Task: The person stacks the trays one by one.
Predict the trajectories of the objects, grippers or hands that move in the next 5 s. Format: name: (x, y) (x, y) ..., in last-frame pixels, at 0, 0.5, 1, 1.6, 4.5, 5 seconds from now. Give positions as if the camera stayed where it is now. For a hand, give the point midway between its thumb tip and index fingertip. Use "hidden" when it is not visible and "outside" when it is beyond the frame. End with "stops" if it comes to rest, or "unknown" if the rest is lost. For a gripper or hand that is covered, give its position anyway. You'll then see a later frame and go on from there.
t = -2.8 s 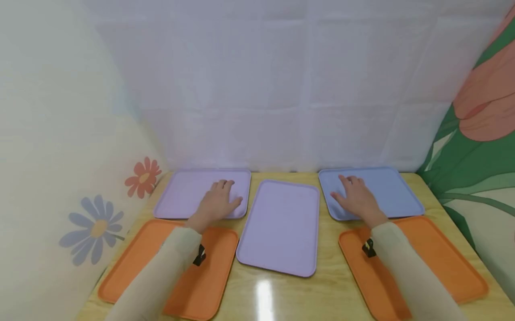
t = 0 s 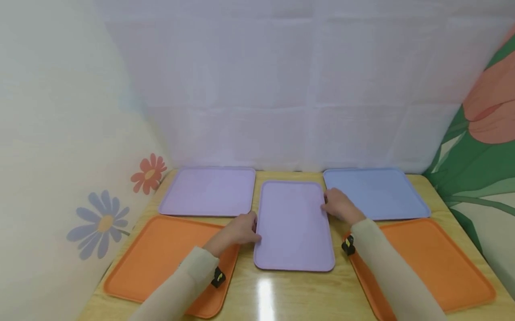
right hand: (307, 205) (306, 200) (326, 200) (363, 206) unknown

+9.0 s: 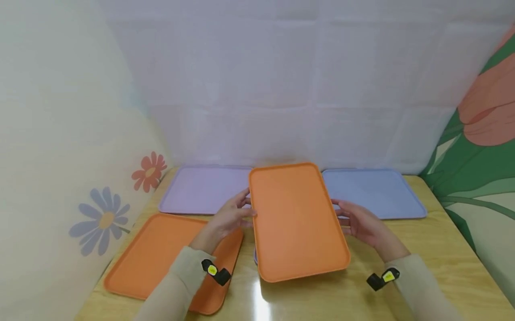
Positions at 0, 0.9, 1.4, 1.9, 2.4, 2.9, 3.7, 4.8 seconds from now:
left hand: (238, 198) (242, 202) (244, 200) (245, 199) (245, 199) (243, 205) (199, 209) (136, 220)
right hand: (315, 202) (313, 204) (311, 203) (310, 203) (309, 204) (309, 206) (310, 220) (311, 226)

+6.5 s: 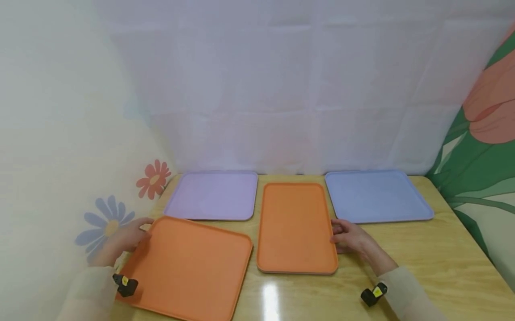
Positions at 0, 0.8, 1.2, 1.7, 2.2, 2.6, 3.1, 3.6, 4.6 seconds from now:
orange tray: (188, 267) (195, 245) (218, 226) (262, 198) (279, 198) (283, 200) (287, 208) (291, 223) (294, 224)
left hand: (139, 228) (139, 210) (156, 211) (194, 208) (216, 211) (221, 216) (224, 217) (236, 211) (241, 212)
right hand: (313, 229) (313, 228) (317, 221) (301, 215) (299, 205) (302, 205) (308, 205) stops

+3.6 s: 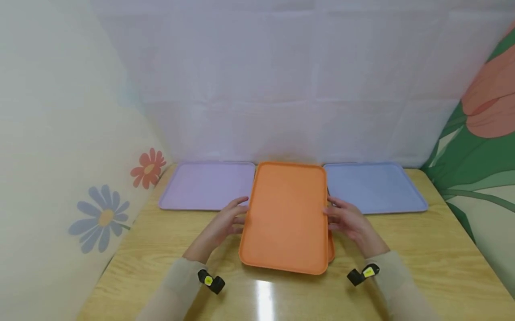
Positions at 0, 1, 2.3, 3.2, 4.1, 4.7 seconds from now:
left hand: (232, 202) (238, 203) (242, 201) (242, 210) stops
right hand: (307, 202) (307, 200) (307, 202) (309, 203) (355, 195) (382, 190)

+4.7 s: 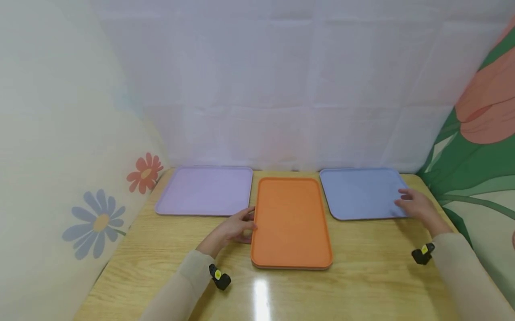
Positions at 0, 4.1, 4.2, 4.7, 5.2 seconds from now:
light blue tray: (370, 193) hidden (324, 189) (311, 186) (303, 188)
left hand: (240, 215) (244, 209) (247, 207) (252, 202) (256, 201)

